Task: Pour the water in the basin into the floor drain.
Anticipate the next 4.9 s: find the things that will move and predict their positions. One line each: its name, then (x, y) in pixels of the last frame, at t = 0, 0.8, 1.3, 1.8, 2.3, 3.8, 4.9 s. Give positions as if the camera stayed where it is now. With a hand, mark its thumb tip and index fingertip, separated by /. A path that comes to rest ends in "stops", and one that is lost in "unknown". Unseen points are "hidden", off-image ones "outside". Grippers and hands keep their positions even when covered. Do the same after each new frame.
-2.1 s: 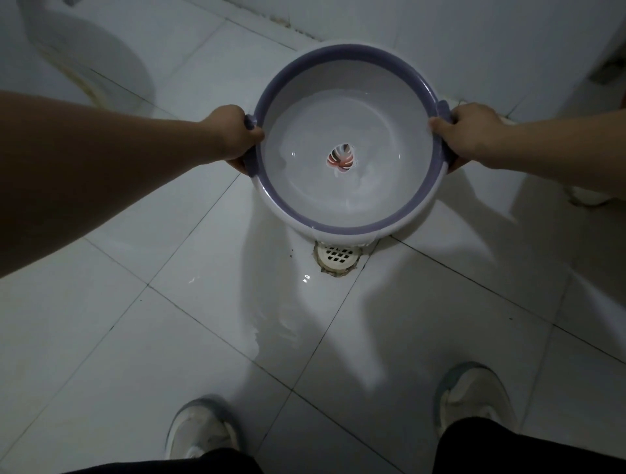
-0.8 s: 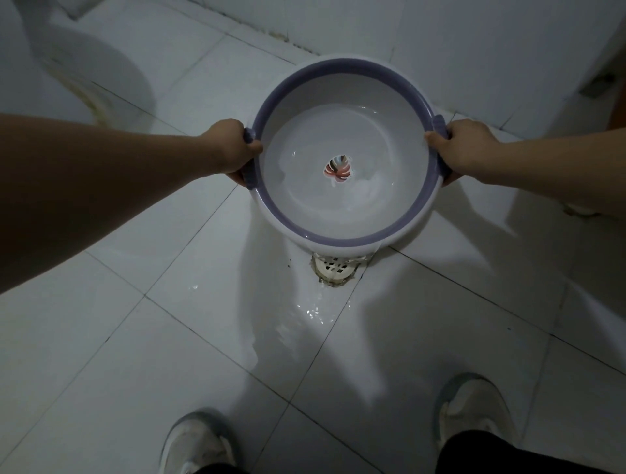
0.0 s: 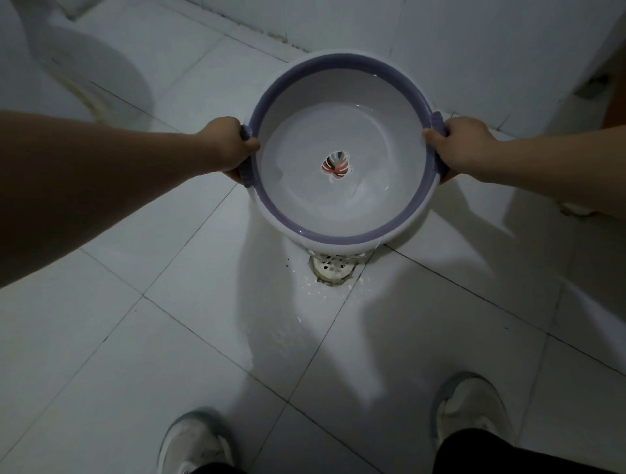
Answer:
left hand: (251, 139)/(244, 154) (252, 134)/(246, 149) (252, 131)/(245, 144) stops

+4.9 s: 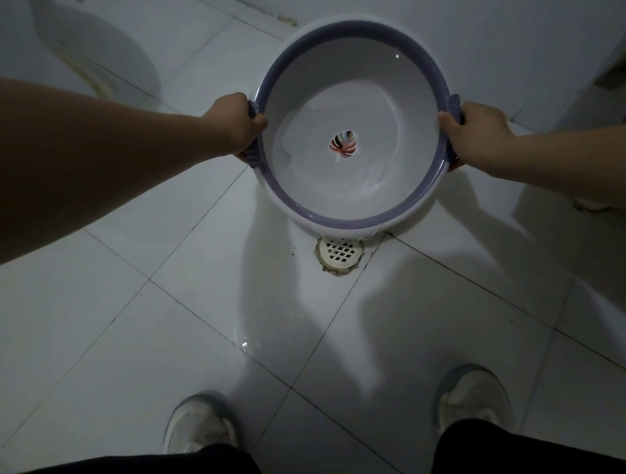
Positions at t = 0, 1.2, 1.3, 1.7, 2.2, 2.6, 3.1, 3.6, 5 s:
left hand: (258, 114)/(252, 125) (261, 119)/(256, 127) (261, 118)/(256, 127) (260, 117)/(254, 126) (260, 118)/(254, 124) (259, 122)/(252, 129) (258, 126)/(249, 131) (261, 125)/(253, 130) (259, 139)/(252, 144)
right hand: (443, 112)/(446, 135) (442, 118)/(446, 136) (441, 117)/(446, 135) (441, 118)/(445, 135) (439, 118)/(445, 136) (437, 121)/(444, 138) (438, 123)/(444, 140) (446, 124)/(450, 141) (445, 140)/(449, 150)

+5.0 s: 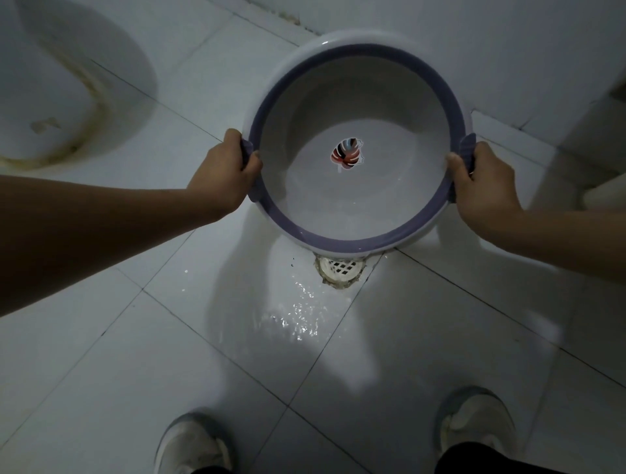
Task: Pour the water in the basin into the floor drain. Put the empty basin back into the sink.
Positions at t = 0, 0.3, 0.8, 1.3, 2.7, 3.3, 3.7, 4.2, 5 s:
white plastic basin with purple rim: (357, 145) (358, 146) (356, 145) (354, 150) (364, 162) (366, 158) (348, 183) (344, 166) hidden
left hand: (258, 147)/(251, 152) (257, 156)/(251, 161) (256, 156)/(248, 161) (254, 167)/(244, 165) (247, 220)/(231, 209) (249, 211)/(248, 197) (247, 165)/(238, 179) (239, 130)/(237, 149) unknown
right hand: (454, 153)/(458, 163) (456, 157)/(460, 166) (457, 161)/(461, 170) (458, 170)/(467, 179) (477, 206)/(479, 201) (477, 205)/(478, 194) (453, 177)/(455, 201) (447, 121)/(449, 158) unknown

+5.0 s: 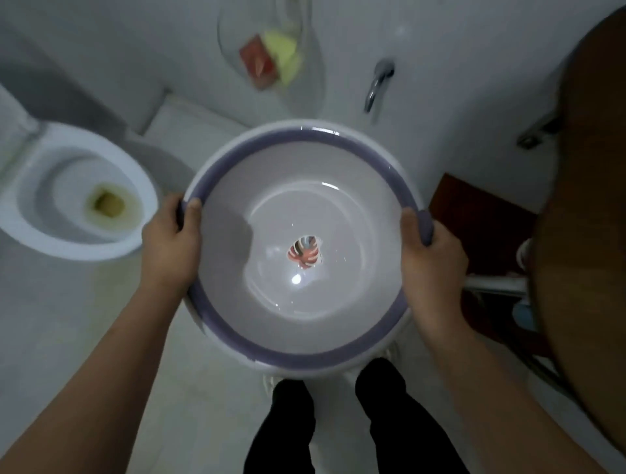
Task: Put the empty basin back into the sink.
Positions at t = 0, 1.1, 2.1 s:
white plastic basin with purple rim: (304, 248) outside outside
left hand: (193, 200)/(196, 217) outside outside
right hand: (412, 214)/(410, 250) outside outside

